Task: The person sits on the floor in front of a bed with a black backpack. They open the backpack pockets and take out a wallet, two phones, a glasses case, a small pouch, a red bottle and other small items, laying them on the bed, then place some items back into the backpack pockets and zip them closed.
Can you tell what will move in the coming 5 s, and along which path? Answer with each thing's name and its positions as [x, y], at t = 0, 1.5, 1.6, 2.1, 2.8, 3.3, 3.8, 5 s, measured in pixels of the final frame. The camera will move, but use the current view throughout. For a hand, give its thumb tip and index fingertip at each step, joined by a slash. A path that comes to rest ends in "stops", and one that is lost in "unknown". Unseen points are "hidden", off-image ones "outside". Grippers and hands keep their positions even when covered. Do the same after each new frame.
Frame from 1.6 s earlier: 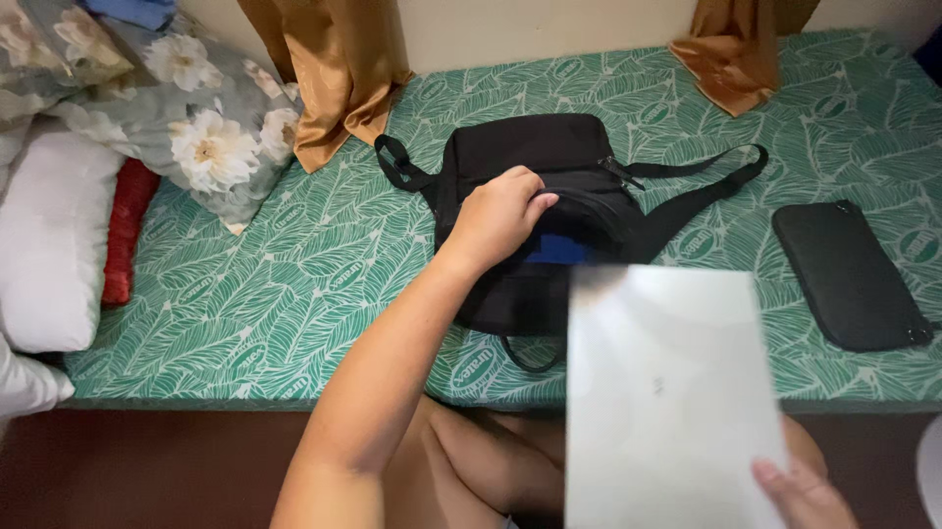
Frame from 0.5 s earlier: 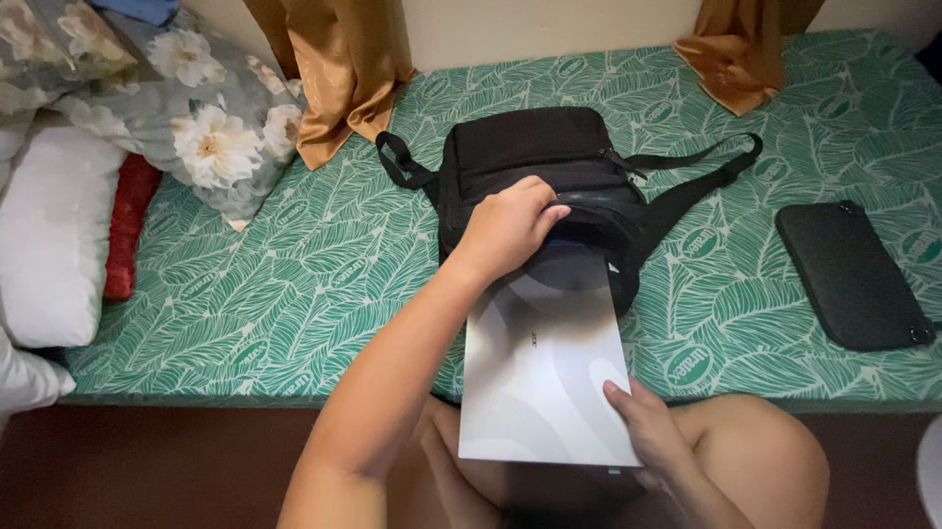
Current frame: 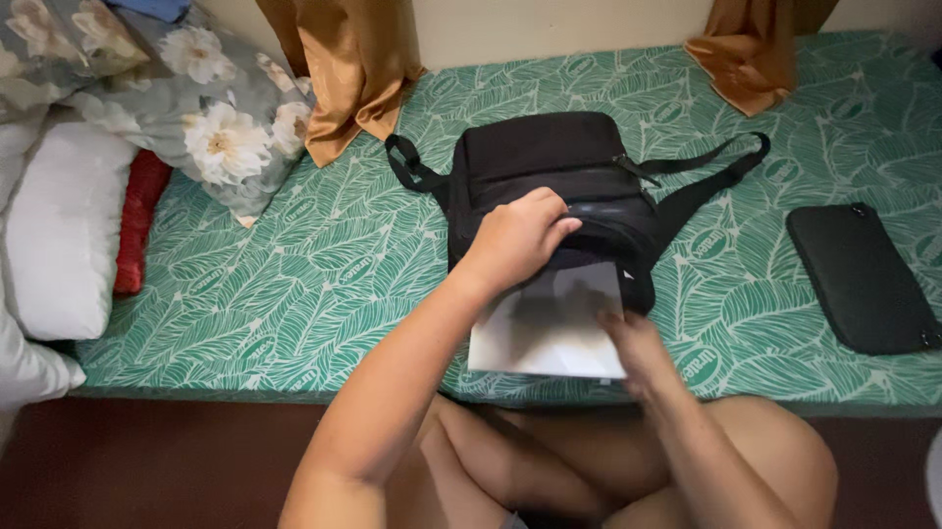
silver Acer laptop: [549, 312] [566, 280] [571, 279] [557, 281] [557, 281] [557, 281] [557, 281] hidden
flat black zip case: [862, 278] [862, 278] [862, 278] [853, 279] [770, 341] [566, 303] hidden hidden
left hand: [575, 222]/[556, 220] [577, 234]/[560, 228] [577, 229]/[558, 226] [575, 215]/[552, 215] [576, 211]/[554, 211] [578, 205]/[559, 202] [578, 225]/[560, 218] [464, 279]/[449, 264]
right hand: [602, 315]/[593, 313] [577, 288]/[589, 243] [592, 298]/[615, 262] [855, 285]/[920, 295] [813, 358]/[817, 340] [594, 280]/[583, 263] [562, 223]/[558, 213] [637, 282]/[635, 271]

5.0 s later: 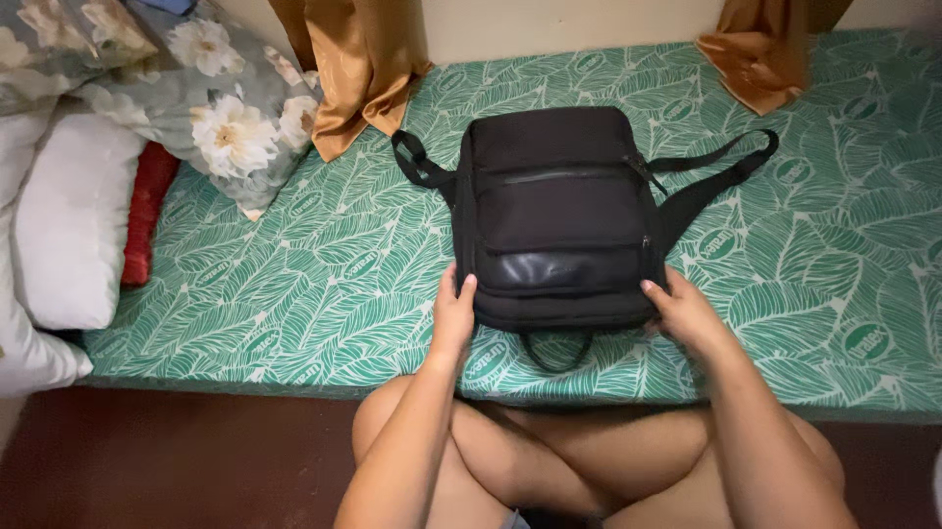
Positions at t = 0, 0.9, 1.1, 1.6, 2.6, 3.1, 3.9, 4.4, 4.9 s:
black backpack: [558, 220] [570, 241] [567, 246] [568, 242] [567, 240] [568, 234] [568, 241] stops
left hand: [471, 279]/[456, 264] [450, 257]/[444, 250] [452, 237]/[458, 212] [444, 256]/[446, 256] [567, 389]/[566, 378] [571, 398]/[563, 391] [526, 351]/[537, 383] stops
right hand: [645, 286]/[643, 274] [665, 311]/[658, 299] [662, 314]/[658, 297] [663, 313]/[655, 298] [661, 312]/[653, 299] [627, 357]/[633, 369] [615, 385]/[625, 386] [698, 310]/[704, 308] [696, 244]/[684, 234]

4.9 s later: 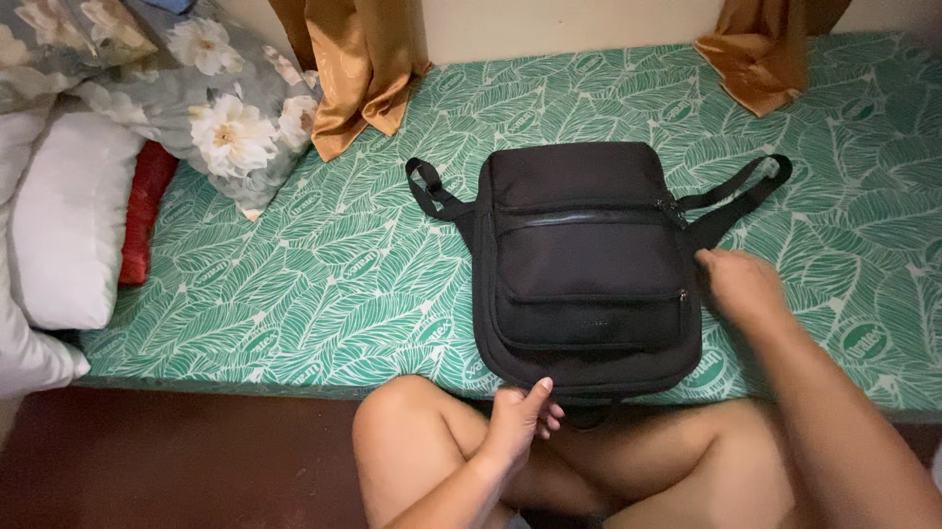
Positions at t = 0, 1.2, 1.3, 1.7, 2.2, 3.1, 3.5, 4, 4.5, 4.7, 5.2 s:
black backpack: [584, 267] [584, 270] [581, 271] [581, 267] [583, 267] [582, 272] [582, 269] [569, 251] [573, 236] stops
left hand: [547, 380]/[554, 407] [550, 388]/[561, 404] [554, 394]/[567, 410] [551, 393]/[560, 410] [470, 363]/[462, 366] [465, 252]/[458, 251] [504, 323]/[468, 287] [508, 302]/[489, 264] [542, 328]/[530, 276] [556, 354]/[562, 307] [571, 292]/[571, 268]
right hand: [711, 271]/[699, 260] [602, 429]/[611, 426] [572, 427]/[584, 425] [589, 394]/[591, 384] [667, 346]/[708, 304] [670, 357]/[698, 308] [666, 354]/[701, 306] [646, 323]/[679, 279] [655, 304]/[681, 273] [693, 299]/[678, 285] [702, 296]/[670, 284]

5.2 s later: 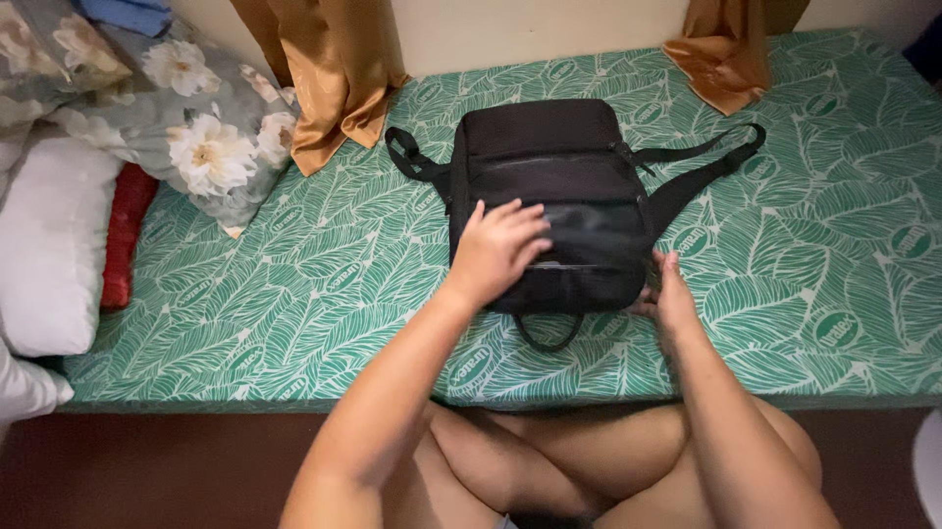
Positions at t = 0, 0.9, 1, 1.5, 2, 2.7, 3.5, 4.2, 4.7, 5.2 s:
silver Acer laptop: hidden hidden hidden [548, 255] [548, 255] [548, 255] [564, 256] [557, 283] [563, 316] [556, 316]
flat black zip case: hidden hidden hidden [601, 288] [781, 311] [822, 279] [817, 271] stops
left hand: [545, 247]/[544, 225] [551, 188]/[541, 175] [552, 187]/[542, 172] [551, 189]/[541, 175] [548, 194]/[540, 178] [550, 196]/[541, 181] [550, 198]/[541, 183] [548, 191]/[535, 180] [549, 199]/[537, 186] [548, 202]/[537, 188]
right hand: [673, 255]/[644, 250] [567, 227]/[586, 217] [571, 231]/[587, 229] [654, 308]/[656, 288] [835, 327]/[828, 319] [849, 277]/[879, 270] [560, 252]/[553, 250] [575, 308]/[574, 307] [612, 377]/[596, 373] [610, 334]/[600, 329]

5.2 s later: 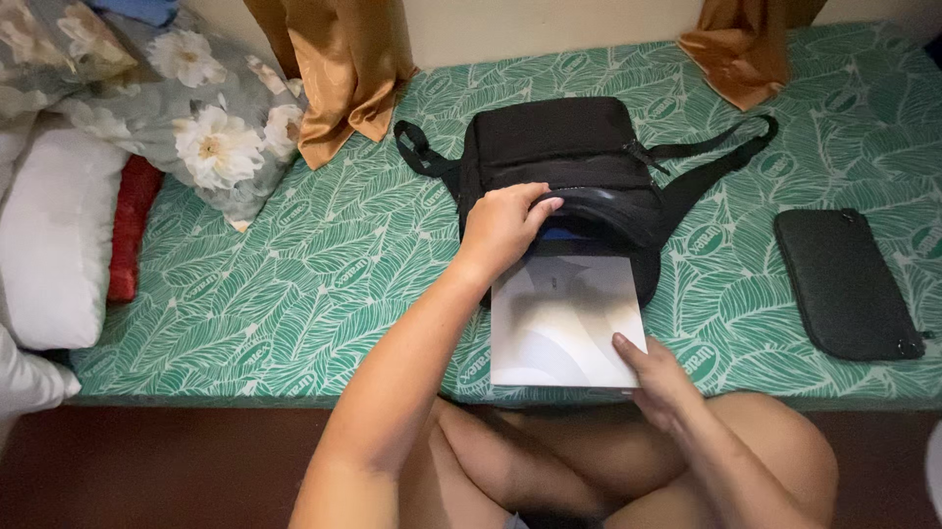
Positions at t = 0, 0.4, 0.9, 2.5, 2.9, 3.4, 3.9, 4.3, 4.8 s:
black backpack: [559, 200] [559, 200] [560, 206] [556, 203] [556, 199] [555, 201] [558, 208] [560, 219] [553, 220]
silver Acer laptop: [567, 319] [597, 373] [798, 415] [747, 268] stops
flat black zip case: [845, 284] [845, 284] [845, 284] hidden [864, 267] [870, 256] stops
left hand: [558, 201]/[546, 187] [557, 205]/[545, 190] [555, 210]/[545, 196] [548, 266]/[544, 251] [547, 285]/[545, 262] [532, 316]/[551, 279] [527, 331]/[551, 294] [534, 348]/[553, 305] [510, 286]/[452, 242]
right hand: [619, 335]/[609, 330] [675, 429]/[659, 407] [860, 445]/[857, 431] unknown

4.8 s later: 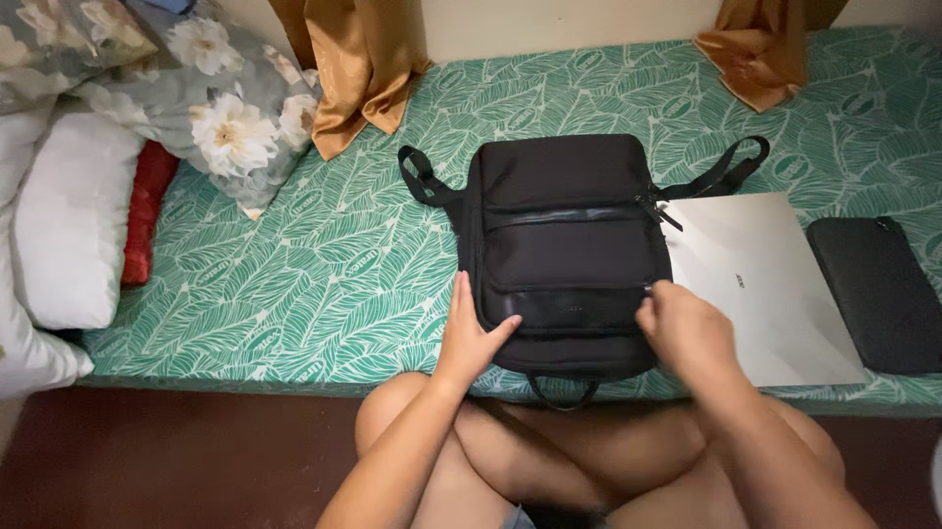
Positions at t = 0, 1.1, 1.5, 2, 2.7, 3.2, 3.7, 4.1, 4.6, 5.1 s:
small black leather wallet: hidden hidden hidden hidden [573, 337] [575, 330] [586, 324] [570, 322] [322, 284] [324, 296]
left hand: [516, 320]/[460, 272] [524, 317]/[486, 261] [554, 258]/[549, 250] [555, 252]/[549, 243] [553, 256]/[548, 246] [553, 261]/[548, 251] [595, 364]/[576, 291] [562, 367]/[567, 302] [337, 306]/[310, 266] [346, 308]/[312, 276]
right hand: [643, 301]/[655, 306] [595, 333]/[593, 309] [593, 343]/[593, 317] [585, 292]/[584, 271] [591, 355]/[577, 341] [632, 288]/[638, 249] stops

